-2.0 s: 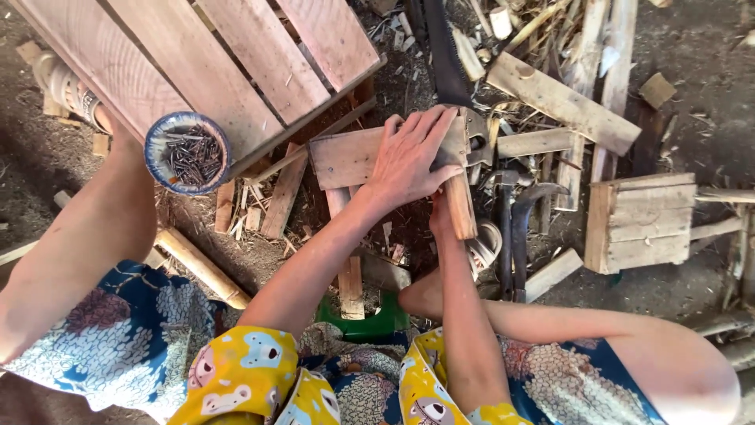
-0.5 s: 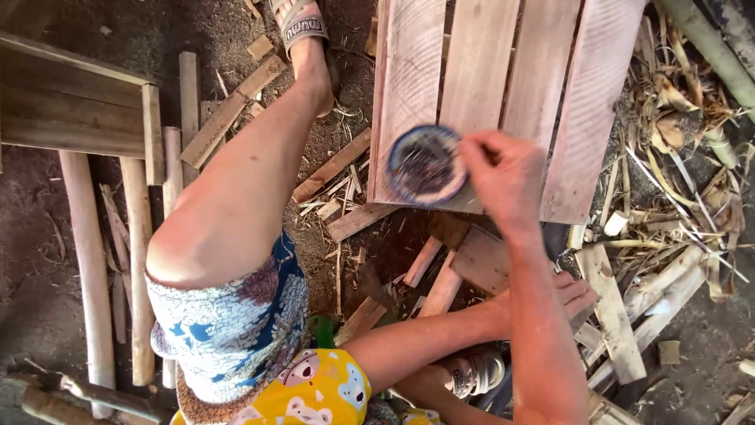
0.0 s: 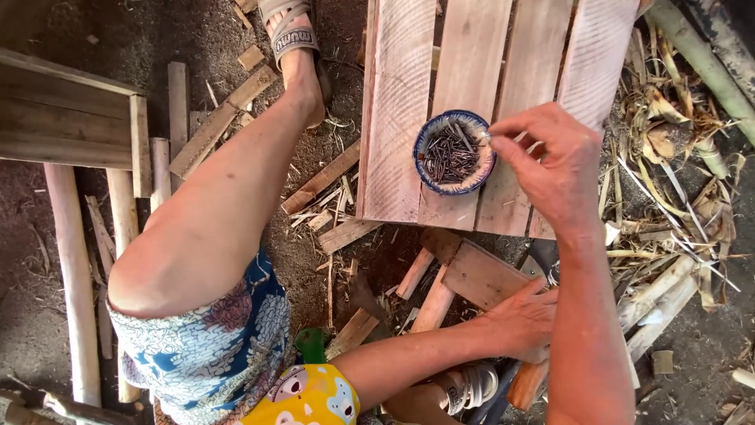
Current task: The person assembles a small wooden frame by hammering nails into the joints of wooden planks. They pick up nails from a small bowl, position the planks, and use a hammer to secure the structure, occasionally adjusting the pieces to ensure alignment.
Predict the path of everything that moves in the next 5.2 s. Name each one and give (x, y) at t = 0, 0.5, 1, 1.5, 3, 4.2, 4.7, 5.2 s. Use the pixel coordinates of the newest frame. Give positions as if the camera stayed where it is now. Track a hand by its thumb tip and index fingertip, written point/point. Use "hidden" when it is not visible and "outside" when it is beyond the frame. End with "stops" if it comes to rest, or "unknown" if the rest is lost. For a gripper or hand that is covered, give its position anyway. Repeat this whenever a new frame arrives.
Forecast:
left hand: (546, 350)/(574, 324) (552, 350)/(584, 321) (552, 354)/(573, 332) (552, 353)/(581, 324) (548, 351)/(587, 309) (555, 364)/(578, 303) (556, 342)/(587, 300) (557, 348)/(586, 303)
right hand: (491, 138)/(494, 129) (467, 144)/(473, 144) (478, 136)/(485, 146) (483, 140)/(485, 145) (465, 149)/(473, 153) (464, 139)/(452, 136) (454, 149)/(446, 141) (451, 166)/(462, 152)

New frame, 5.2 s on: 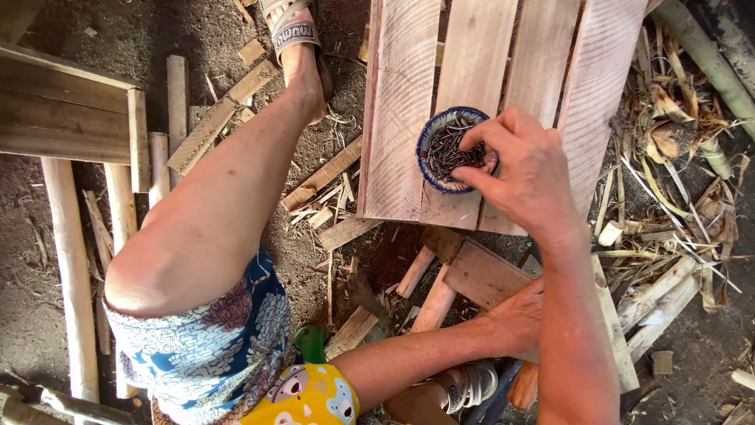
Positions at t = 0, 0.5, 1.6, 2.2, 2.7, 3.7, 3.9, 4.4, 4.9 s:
small metal nail: hidden hidden hidden hidden (481, 157) (487, 147) (490, 146) (559, 151) (605, 356)
left hand: (554, 347)/(584, 302) (559, 343)/(584, 305) (559, 351)/(586, 307) (559, 355)/(575, 313) (557, 344)/(582, 314) (548, 355)/(579, 309) (548, 355)/(580, 308) (553, 328)/(577, 305) (549, 329)/(583, 292)
right hand: (453, 163)/(464, 148) (482, 160)/(471, 160) (466, 147)/(467, 155) (464, 156)/(466, 160) (480, 168)/(480, 161) (493, 155)/(492, 139) (495, 152)/(495, 139) (554, 163)/(567, 152) (611, 357)/(620, 357)

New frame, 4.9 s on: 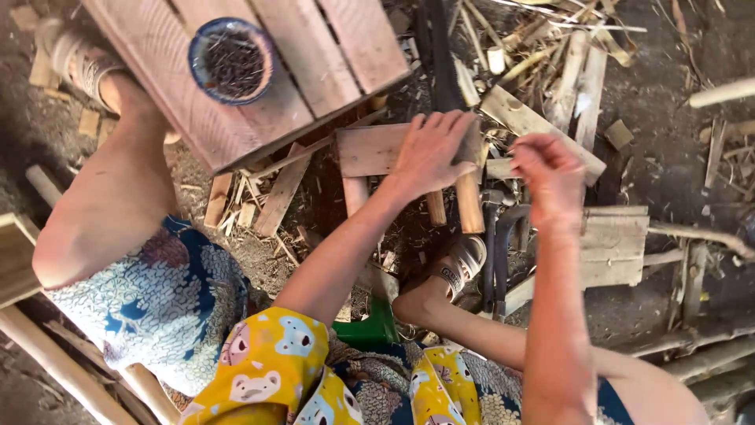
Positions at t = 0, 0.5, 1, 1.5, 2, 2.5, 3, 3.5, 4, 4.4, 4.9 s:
claw hammer: (491, 236) (491, 236) (491, 236) (491, 236) (491, 236) (491, 236) (515, 240) (645, 230) outside outside outside
small metal nail: (511, 151) (480, 161) (477, 150) (470, 150) (474, 150) (476, 153) stops
left hand: (472, 168)/(473, 116) (463, 168)/(481, 138) (470, 159)/(474, 148) (474, 162)/(473, 148) (470, 161)/(473, 149) (473, 163)/(473, 154) (475, 168)/(475, 160) (475, 166)/(475, 161) (475, 167)/(472, 160) (473, 166)/(472, 160) (475, 162)/(465, 161)
right hand: (515, 148)/(522, 142) (490, 155)/(491, 150) (483, 154)/(485, 152) (478, 152)/(478, 151) (475, 155)/(479, 152) (498, 225)/(502, 230) (480, 231)/(488, 229) (560, 184)/(552, 199) (530, 187)/(530, 196) (533, 177)/(532, 189) (525, 191)/(530, 204)

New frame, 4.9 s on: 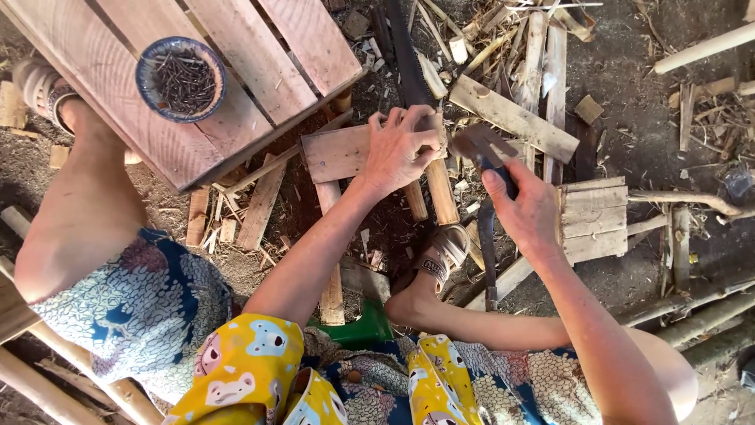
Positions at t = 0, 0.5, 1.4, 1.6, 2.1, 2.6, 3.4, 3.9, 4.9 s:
claw hammer: hidden (487, 161) hidden (485, 161) (514, 165) (509, 170) (535, 144) (553, 148) (532, 168)
left hand: (439, 151)/(428, 151) (439, 152)/(430, 152) (442, 153)/(434, 151) (438, 155)/(435, 153) (437, 160)/(438, 153) (427, 163)/(437, 108) (430, 165)/(441, 113) (432, 165)/(446, 118) (431, 168)/(445, 122)
right hand: (484, 170)/(495, 183) (482, 163)/(486, 179) (489, 163)/(489, 168) (484, 169)/(487, 176) (501, 162)/(496, 174) (498, 168)/(495, 183) (525, 150)/(513, 163) (540, 157)/(527, 174) (514, 167)/(510, 177)

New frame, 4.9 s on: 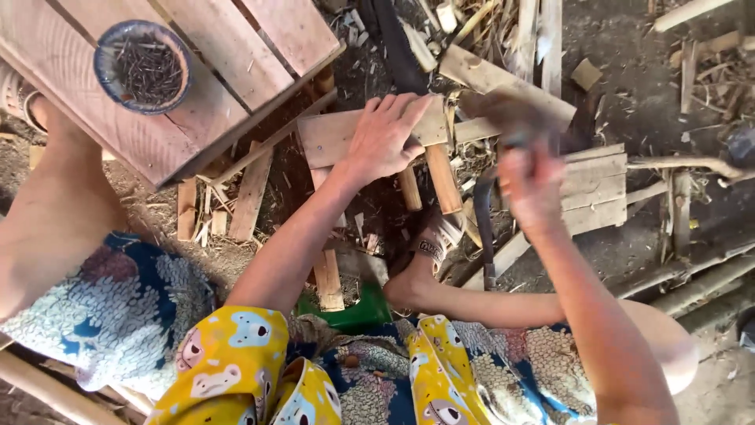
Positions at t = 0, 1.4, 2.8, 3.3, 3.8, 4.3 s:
small wooden stool frame: (372, 142) (400, 179) (498, 176) (444, 158) (423, 142) (392, 152)
claw hammer: (520, 144) (502, 228) stops
wide wooden plank: hidden (410, 263) (357, 194) (322, 209) (293, 214) (260, 231)
left hand: (420, 147)/(432, 96) (420, 201)/(441, 183) (359, 241)/(365, 219) (279, 228)/(273, 230) (275, 232)/(284, 205) (330, 144)/(317, 150)
right hand: (506, 141)/(502, 152) (475, 144)/(450, 150) (625, 293)/(608, 208) (531, 195)/(510, 188) (506, 173)/(483, 172) (451, 163)/(443, 151)

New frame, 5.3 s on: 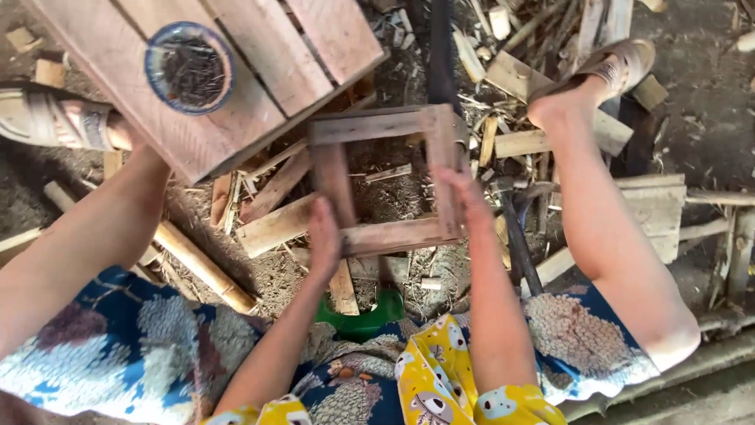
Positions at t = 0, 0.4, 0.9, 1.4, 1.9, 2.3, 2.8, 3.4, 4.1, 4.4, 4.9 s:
small wooden stool frame: (387, 179) (422, 165) (417, 163) (423, 185) (418, 184) (439, 169) (445, 157) (428, 166) stops
wide wooden plank: (281, 224) (281, 224) (281, 224) (281, 224) (281, 224) (282, 234) (293, 248) (424, 232) (465, 201) (457, 175) (464, 179)
left hand: (327, 194)/(326, 197) (347, 168)/(343, 158) (342, 164)/(342, 155) (350, 172)/(349, 153) (349, 173)/(346, 152) (302, 207)/(283, 193) (300, 247)/(294, 244) (403, 217)/(411, 205) (449, 180)/(442, 155) (444, 164)/(436, 143) (452, 167)/(441, 145)
right hand: (433, 166)/(447, 144) (469, 146)/(487, 135) (465, 168)/(479, 165) (485, 181)/(486, 180) (481, 177)/(481, 177) (494, 174)/(489, 171) (507, 169)/(498, 167) (492, 186)/(476, 172) (456, 233)/(466, 219) (531, 224)/(539, 212) (537, 221)/(538, 206)

